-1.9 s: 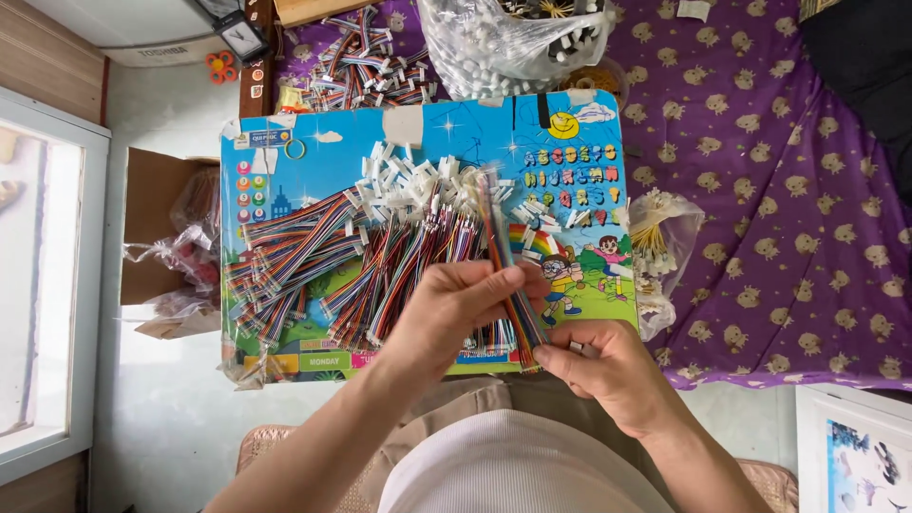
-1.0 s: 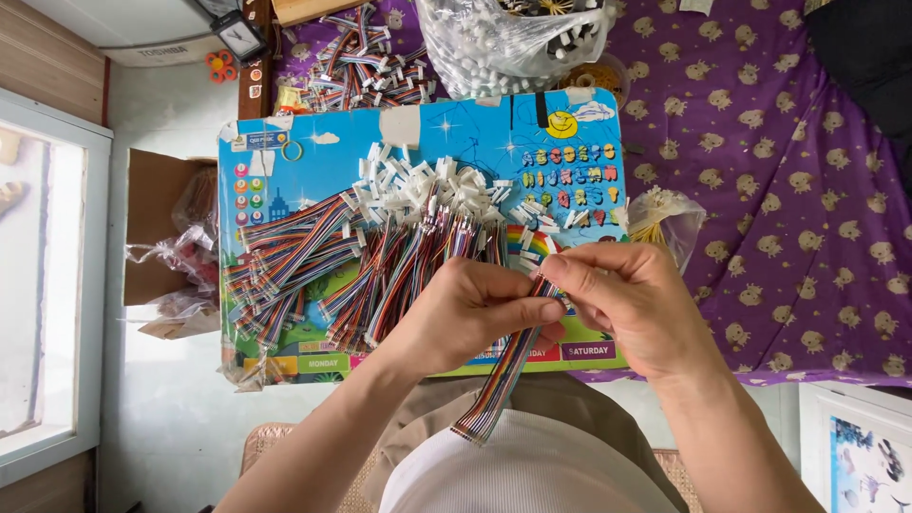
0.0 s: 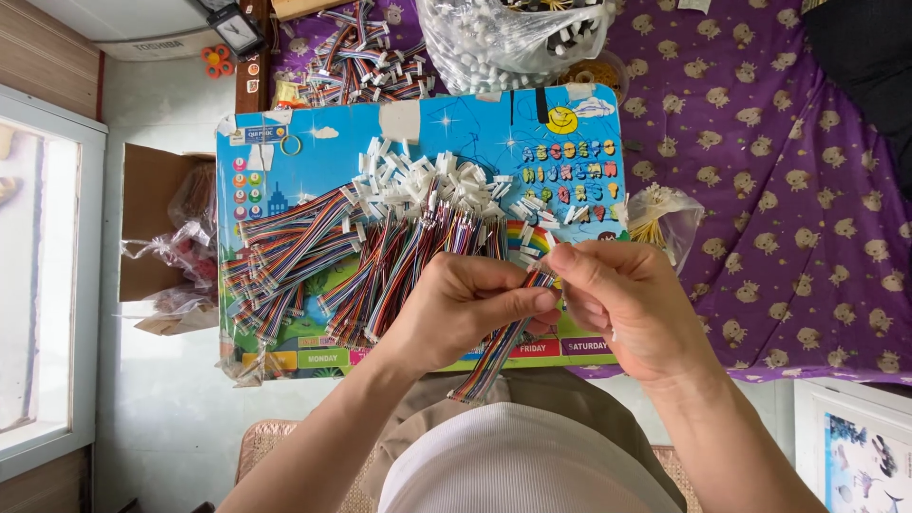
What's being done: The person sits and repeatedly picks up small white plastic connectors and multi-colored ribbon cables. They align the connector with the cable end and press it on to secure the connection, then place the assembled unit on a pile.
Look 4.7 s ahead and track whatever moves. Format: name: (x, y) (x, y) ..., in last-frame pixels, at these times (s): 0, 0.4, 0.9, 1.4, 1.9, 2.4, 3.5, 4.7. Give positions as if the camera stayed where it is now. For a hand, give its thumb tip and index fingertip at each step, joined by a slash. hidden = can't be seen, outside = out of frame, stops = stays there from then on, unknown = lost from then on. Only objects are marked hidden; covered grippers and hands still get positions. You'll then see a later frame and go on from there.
multi-colored ribbon cable: (503, 339) (500, 343) (509, 354) (502, 352) (495, 350) (494, 351) (494, 351) (500, 362)
handful of white connectors: (613, 333) (606, 335) (607, 330) (601, 300) (596, 272) (597, 275) (591, 272) hidden
left hand: (562, 301)/(534, 335) (551, 305)/(531, 335) (562, 306)/(538, 341) (552, 306)/(546, 330) (551, 305)/(551, 326) (538, 307)/(540, 323) (537, 309)/(540, 325) (551, 321)/(551, 332)
right hand: (562, 256)/(545, 272) (553, 264)/(547, 289) (549, 264)/(536, 279) (555, 269)/(540, 273) (552, 271)/(539, 268) (547, 276)/(535, 264) (548, 264)/(529, 270) (540, 286)/(514, 280)

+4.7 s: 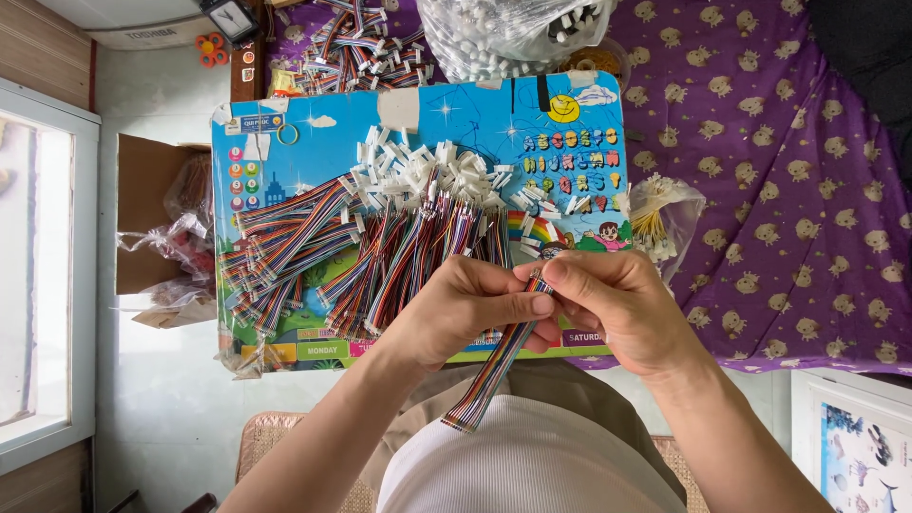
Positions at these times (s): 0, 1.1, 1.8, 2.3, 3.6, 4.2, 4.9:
multi-colored ribbon cable: (503, 351) (479, 308) (471, 330) (456, 327) (438, 344) (436, 337) (433, 348)
small white plastic connector: hidden hidden (540, 287) (529, 310) (524, 311) (525, 318) (528, 330)
handful of white connectors: hidden (594, 305) (588, 322) (582, 341) (591, 332) stops
left hand: (555, 309)/(555, 320) (535, 281)/(546, 282) (536, 331)/(542, 335) (520, 323)/(526, 325) (510, 333)/(515, 337) (508, 336)/(509, 342) (511, 345)/(510, 351)
right hand: (544, 274)/(517, 268) (602, 245)/(540, 224) (553, 274)/(538, 268) (530, 328)/(513, 309) (539, 320)/(520, 301) (532, 322)/(519, 311) (535, 337)/(526, 325)

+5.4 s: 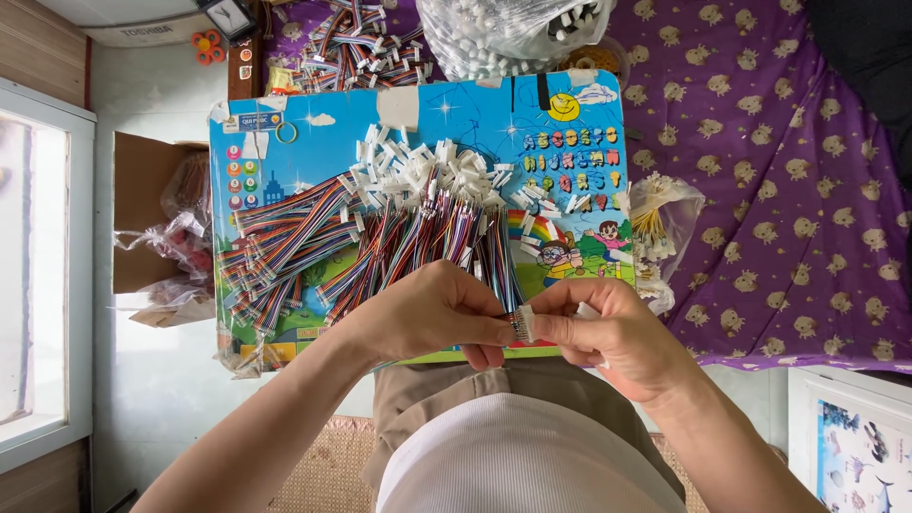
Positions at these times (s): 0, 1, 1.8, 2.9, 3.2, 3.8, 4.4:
multi-colored ribbon cable: (439, 339) (435, 328) (421, 326) (420, 318) (418, 316) (422, 322) (427, 315)
small white plastic connector: (526, 322) (520, 310) (512, 307) (507, 306) (510, 309) (514, 294) (518, 291)
handful of white connectors: (589, 316) (576, 311) (567, 312) (565, 310) (565, 314) (570, 307) (569, 300)
left hand: (513, 340)/(512, 346) (497, 321)/(504, 344) (493, 302)/(481, 317) (490, 307)/(489, 334) (495, 307)/(480, 330) (497, 306)/(481, 323) (496, 304)/(482, 319)
right hand: (528, 327)/(522, 319) (518, 315)/(516, 307) (507, 315)/(505, 305) (506, 315)/(504, 307) (505, 320)/(501, 310) (511, 304)/(508, 294) (517, 304)/(510, 294)

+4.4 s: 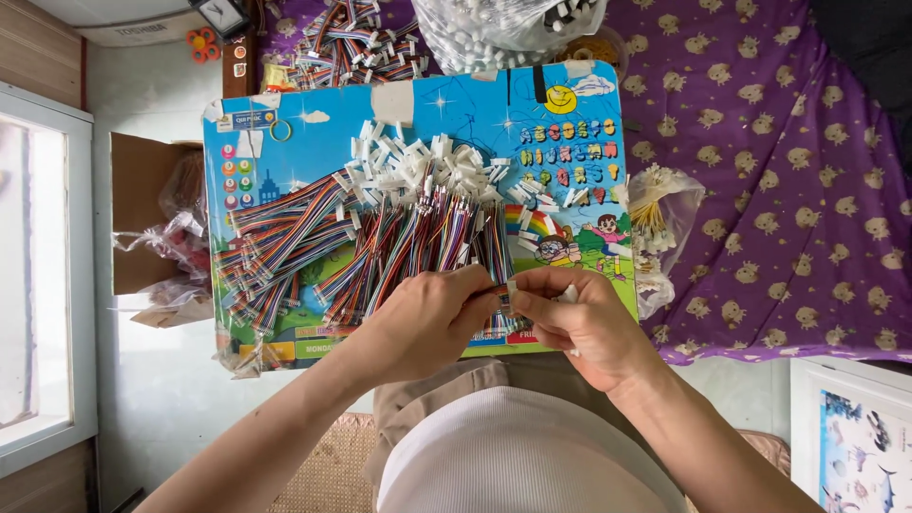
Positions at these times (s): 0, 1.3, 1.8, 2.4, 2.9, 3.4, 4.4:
multi-colored ribbon cable: (420, 316) (290, 221) stops
multi-colored ribbon cable: hidden hidden hidden (557, 245) (501, 242) (506, 324) (501, 331)
small white plastic connector: (512, 291) hidden (306, 158) stops
handful of white connectors: (567, 296) (569, 285) (592, 291) (624, 299) (583, 319) (613, 260) (616, 268)
left hand: (493, 302)/(479, 316) (345, 198)/(350, 206) (503, 350)/(517, 310) (530, 306)/(530, 316) (521, 242)/(528, 266) (560, 289)/(553, 309) (547, 295)/(525, 329)
right hand: (514, 302)/(508, 291) (540, 288)/(537, 292) (523, 325)/(527, 322) (583, 308)/(572, 306) (522, 326)/(537, 339) (552, 245)/(531, 267) (547, 256)/(528, 262)

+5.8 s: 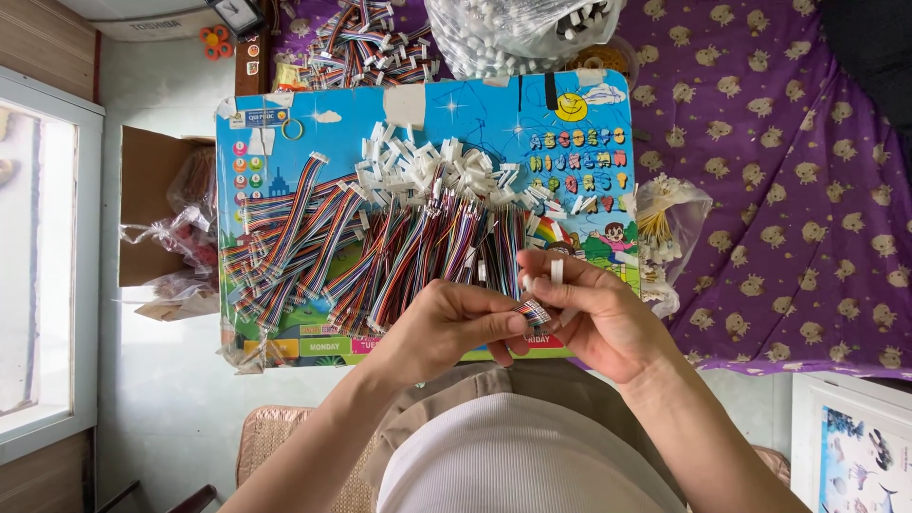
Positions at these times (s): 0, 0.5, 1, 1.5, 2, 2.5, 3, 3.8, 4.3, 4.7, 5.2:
multi-colored ribbon cable: (470, 325) (462, 323) (445, 331) (447, 342) stops
small white plastic connector: (529, 282) (542, 309) (540, 313) (547, 317) (547, 313) (549, 318) (542, 321) (540, 329) stops
handful of white connectors: (561, 292) (580, 347) hidden hidden hidden hidden hidden hidden (587, 315) stops
left hand: (525, 326)/(531, 331) (526, 324)/(532, 335) (518, 335)/(527, 333) (527, 344)/(529, 346) (526, 332)/(530, 337) (525, 342)/(532, 342) (518, 341)/(525, 343) (517, 352)/(521, 352) stops
right hand: (534, 285)/(520, 261) (533, 327)/(514, 313) (554, 321)/(537, 308) (561, 324)/(545, 305) (564, 320)/(545, 302) (564, 326)/(545, 306) (558, 329)/(537, 309) (552, 333)/(535, 316) stops

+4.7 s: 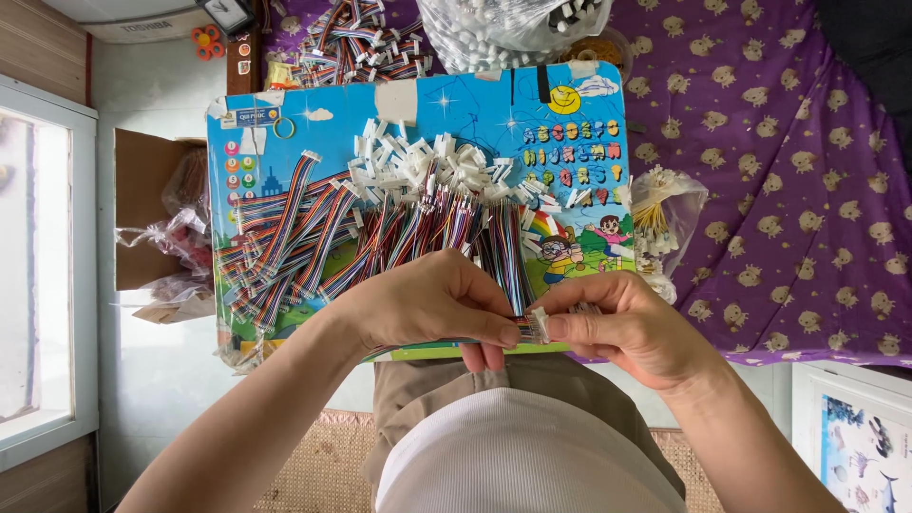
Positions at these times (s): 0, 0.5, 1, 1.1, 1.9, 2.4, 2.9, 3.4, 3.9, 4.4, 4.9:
multi-colored ribbon cable: (442, 339) (443, 339) (440, 335) (441, 338) (439, 340) (438, 340) (427, 334) (426, 321) (427, 320) (432, 307) (437, 303)
small white plastic connector: (540, 325) (538, 323) (537, 318) (535, 321) (532, 318) (528, 312) (525, 300) (518, 308) (517, 311) (520, 301) (524, 290)
handful of white connectors: (584, 309) (578, 309) (578, 306) (579, 307) (580, 308) (582, 305) (577, 303) (566, 309) (566, 312) (572, 306) (570, 302)
left hand: (516, 346)/(523, 343) (516, 344)/(520, 344) (512, 332)/(517, 339) (512, 337)/(516, 343) (511, 330)/(515, 349) (511, 328)/(510, 345) (507, 315)/(518, 338) (500, 320)/(500, 342) (502, 316)/(499, 344) (498, 305)/(484, 322) (509, 301)/(502, 316)
right hand: (549, 329)/(532, 311) (548, 329)/(534, 312) (543, 321)/(528, 308) (545, 323)/(528, 310) (540, 321)/(525, 306) (534, 317)/(527, 304) (530, 309)/(524, 294) (518, 310)/(512, 297) (513, 313)/(507, 305) (526, 310)/(520, 295) (532, 302)/(525, 287)

